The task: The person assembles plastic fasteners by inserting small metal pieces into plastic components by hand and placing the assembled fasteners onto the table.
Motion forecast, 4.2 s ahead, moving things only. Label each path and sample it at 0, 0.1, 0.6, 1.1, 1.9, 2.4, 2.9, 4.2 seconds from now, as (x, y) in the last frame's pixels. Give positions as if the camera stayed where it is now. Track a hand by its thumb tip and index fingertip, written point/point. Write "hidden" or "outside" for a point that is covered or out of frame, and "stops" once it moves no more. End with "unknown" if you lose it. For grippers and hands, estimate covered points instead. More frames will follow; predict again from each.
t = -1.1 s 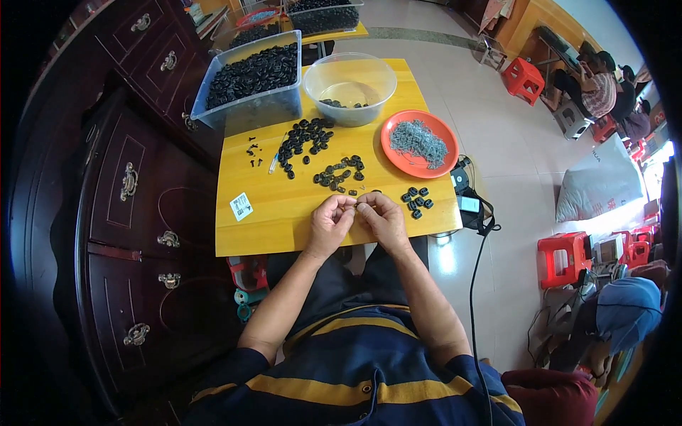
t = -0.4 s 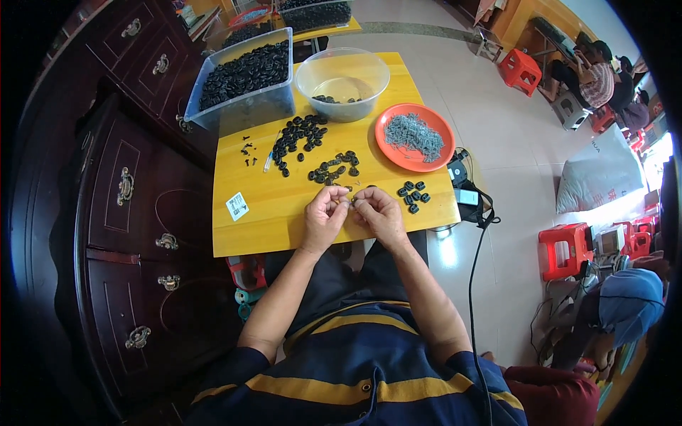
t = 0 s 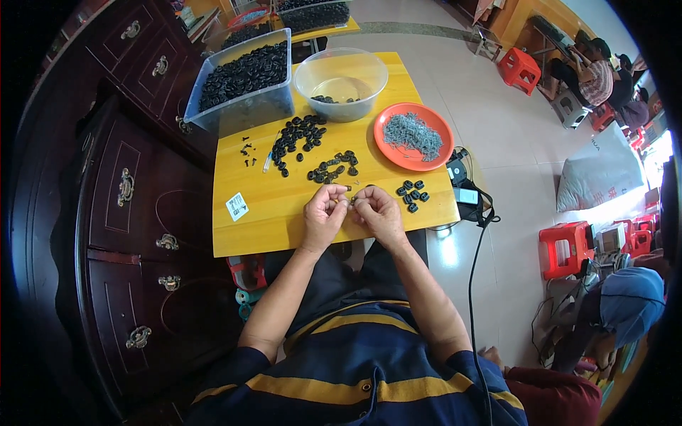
black plastic fastener base with metal insert: (352, 202) (352, 202) (352, 203) (380, 199) (384, 196) (384, 198) (383, 200) (375, 202)
black oval plastic fastener cap: (370, 185) (370, 185) (370, 185) (370, 185) (373, 195) (374, 198) (365, 193) (372, 199)
left hand: (345, 202)/(345, 190) (345, 201)/(345, 190) (346, 201)/(347, 189) (351, 204)/(354, 192) (369, 199)/(368, 197) (371, 200)/(373, 191) (365, 201)/(368, 188) (370, 207)/(377, 195)
right hand: (357, 201)/(356, 201) (357, 201)/(356, 201) (357, 204)/(356, 203) (384, 198)/(384, 194) (388, 195)/(386, 189) (389, 197)/(386, 193) (385, 197)/(383, 195) (379, 201)/(375, 199)

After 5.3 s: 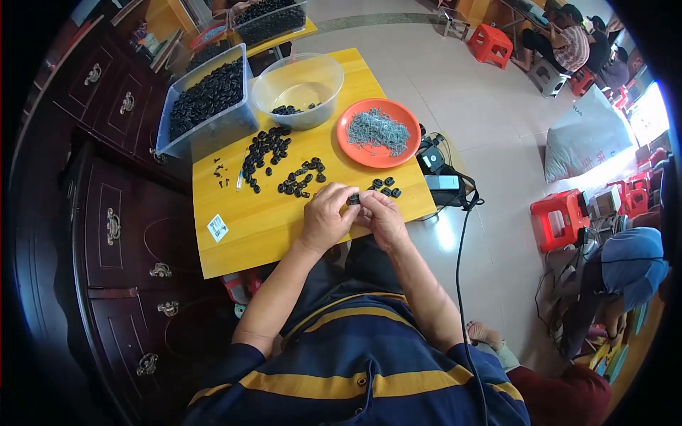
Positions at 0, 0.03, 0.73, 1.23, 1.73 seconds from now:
right hand: (364, 195)/(358, 198) (365, 195)/(359, 198) (370, 193)/(367, 196) (372, 194)/(366, 199) (376, 197)/(372, 200)

